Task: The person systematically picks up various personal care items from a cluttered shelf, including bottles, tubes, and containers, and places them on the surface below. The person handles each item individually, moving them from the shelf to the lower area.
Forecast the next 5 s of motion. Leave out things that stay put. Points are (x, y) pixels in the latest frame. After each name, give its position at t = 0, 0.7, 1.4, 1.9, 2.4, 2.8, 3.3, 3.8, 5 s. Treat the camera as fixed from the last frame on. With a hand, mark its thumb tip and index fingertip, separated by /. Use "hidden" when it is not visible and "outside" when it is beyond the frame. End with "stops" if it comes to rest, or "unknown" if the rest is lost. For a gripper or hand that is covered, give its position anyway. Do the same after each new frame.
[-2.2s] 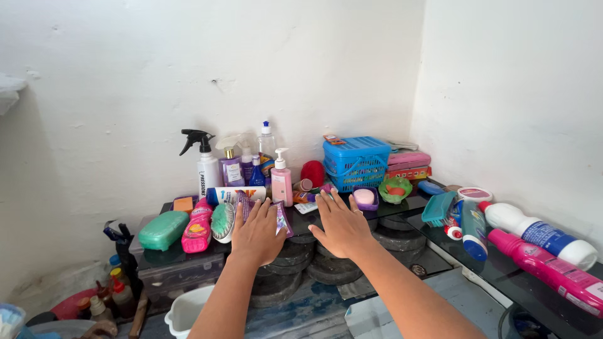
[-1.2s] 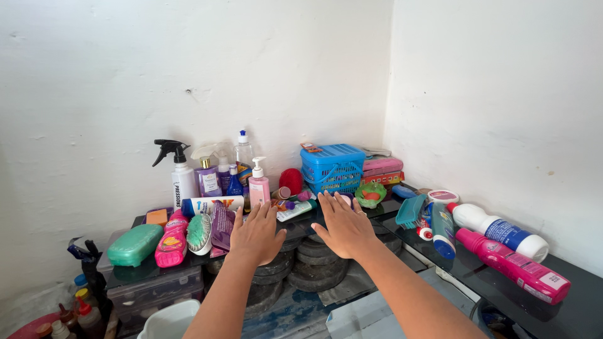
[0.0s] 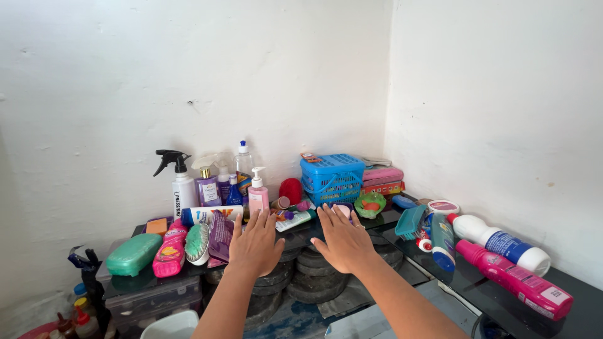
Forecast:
purple refill pouches: (221, 235) (221, 235) (221, 235) (221, 235) (221, 235) (221, 235) (221, 235) (245, 236) (302, 278)
left hand: (280, 241)/(269, 213) (289, 241)/(278, 214) (289, 242)/(276, 216) (253, 244)/(248, 219) (220, 255)/(211, 233) (216, 264)/(209, 231) (215, 269)/(211, 234) (214, 273)/(211, 232) (287, 283)/(273, 272)
right hand: (314, 240)/(322, 208) (323, 240)/(330, 208) (323, 239)/(328, 208) (305, 242)/(304, 209) (277, 240)/(280, 219) (262, 241)/(272, 234) (261, 240)/(273, 243) (274, 236)/(280, 239) (328, 289)/(327, 278)

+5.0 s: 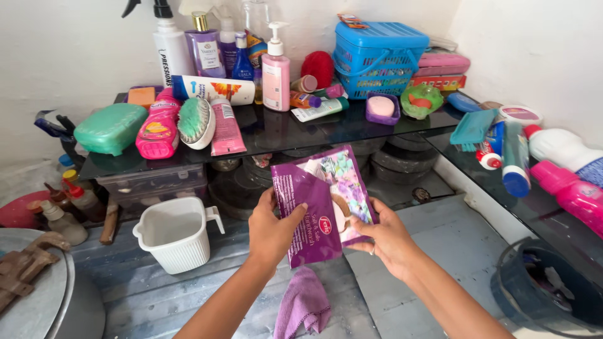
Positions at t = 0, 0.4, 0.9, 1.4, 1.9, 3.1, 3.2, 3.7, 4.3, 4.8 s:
purple refill pouches: (323, 204) (315, 213) (327, 204) (318, 231) (299, 215) (288, 233) stops
pink Pond's tube: (225, 126) (225, 126) (225, 126) (225, 126) (225, 126) (225, 126) (225, 126) (225, 126) (225, 126) (283, 149)
left hand: (302, 207)/(284, 189) (293, 207)/(279, 182) (320, 209)/(309, 187) (305, 224)/(304, 202) (267, 232)/(267, 198) (227, 199)/(237, 176) (223, 183)/(230, 167) (239, 188)/(230, 154) (253, 182)/(235, 144) (323, 157)/(315, 148)
right hand: (352, 218)/(351, 203) (329, 223)/(333, 213) (314, 231)/(322, 214) (309, 233)/(321, 228) (296, 215)/(313, 228) (310, 201)/(295, 174) (308, 197)/(295, 169) (308, 185)/(300, 145) (318, 178)/(308, 148) (322, 180)/(314, 148)

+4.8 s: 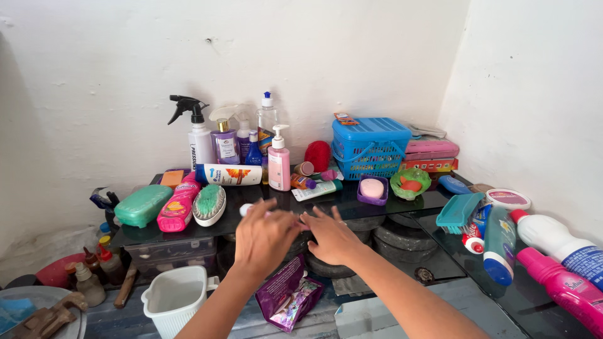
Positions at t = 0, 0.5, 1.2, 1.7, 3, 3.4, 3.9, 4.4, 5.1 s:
pink Pond's tube: (273, 217) (292, 208) (288, 211) (282, 213) (238, 225) (262, 235) (299, 257) (366, 296) (369, 295)
left hand: (298, 227)/(292, 219) (273, 178)/(269, 186) (276, 202)/(276, 182) (269, 208)/(280, 199) (225, 210)/(234, 198) (254, 221)/(260, 208) (291, 243)/(295, 223) (313, 250)/(318, 234) (325, 265)/(330, 252)
right hand: (310, 244)/(305, 215) (290, 236)/(305, 205) (304, 221)/(284, 221) (261, 251)/(293, 216) (264, 253)/(261, 245) (269, 243)/(271, 236) (302, 266)/(307, 257) (366, 295)/(368, 296) (371, 296)/(371, 297)

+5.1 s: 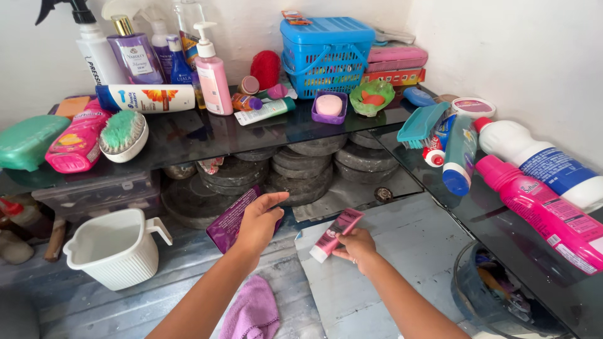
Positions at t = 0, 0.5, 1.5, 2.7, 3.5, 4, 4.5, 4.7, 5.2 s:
pink Pond's tube: (335, 234) (332, 252) (321, 252) stops
white scrub brush with green bristles: (123, 136) (123, 136) (123, 136) (154, 167) (205, 247) (160, 269) (120, 286) (107, 293) (106, 272)
white plastic mug: (113, 249) (113, 249) (113, 249) (113, 249) (113, 249) (113, 249) (83, 287) (48, 321) (14, 327)
left hand: (281, 211)/(287, 196) (274, 217)/(281, 201) (95, 193)/(99, 160) (138, 160)/(127, 163) (175, 239)/(177, 216) (136, 268)/(148, 235) (144, 293)/(150, 292) (134, 296)/(139, 291) (129, 276)/(148, 247)
right hand: (338, 235)/(338, 236) (338, 228)/(339, 212) (195, 179)/(198, 152) (214, 180)/(202, 130) (232, 269)/(247, 219) (187, 280)/(217, 240) (170, 288)/(199, 248) (166, 291)/(195, 248) (174, 273)/(196, 239)

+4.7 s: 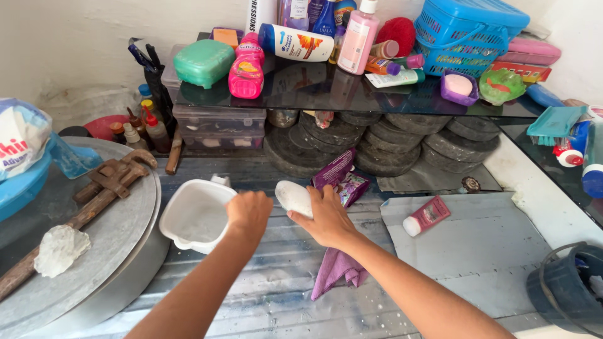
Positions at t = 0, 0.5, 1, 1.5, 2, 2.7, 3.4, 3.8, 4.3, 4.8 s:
white scrub brush with green bristles: (295, 199) (293, 186) (287, 178) (293, 203) stops
small pink Softouch bottle: (247, 69) (247, 69) (247, 69) (247, 69) (247, 69) (247, 69) (266, 79) (365, 61) (355, 65) (341, 84)
left hand: (252, 215)/(255, 212) (257, 197)/(273, 177) (264, 194)/(277, 172) (269, 193)/(288, 169) (288, 166)/(310, 139) (276, 118)/(261, 87) (281, 87)/(247, 79) (356, 81)/(355, 63) (349, 82)/(333, 66) (332, 92)/(336, 86)
right hand: (291, 216)/(311, 188) (290, 204)/(307, 181) (284, 200)/(290, 171) (300, 216)/(291, 190) (367, 179)/(349, 149) (362, 143)/(352, 107) (333, 140)/(334, 112) (379, 74)/(341, 88) (373, 87)/(351, 84) (360, 114)/(357, 92)

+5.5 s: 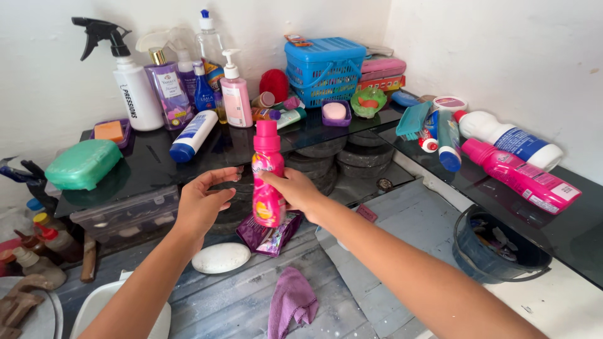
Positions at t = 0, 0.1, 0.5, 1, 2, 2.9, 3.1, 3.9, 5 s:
small pink Softouch bottle: (268, 174) (280, 183) (316, 212) (309, 218) (305, 224) stops
green soap case: (84, 164) (84, 164) (84, 164) (84, 164) (84, 164) (84, 164) (84, 164) (142, 149) (223, 213)
left hand: (233, 193)/(236, 172) (233, 197)/(237, 177) (268, 224)/(262, 199) (279, 224)/(265, 203) (215, 210)/(216, 180) (146, 170)/(133, 148) (130, 164)/(104, 137) (160, 168)/(130, 137) (223, 256)/(239, 188)
right hand: (261, 174)/(263, 178) (273, 185)/(279, 182) (312, 226)/(315, 200) (308, 230)/(309, 209) (291, 178)/(285, 146) (232, 159)/(220, 134) (238, 155)/(228, 131) (221, 152)/(218, 133) (237, 204)/(235, 187)

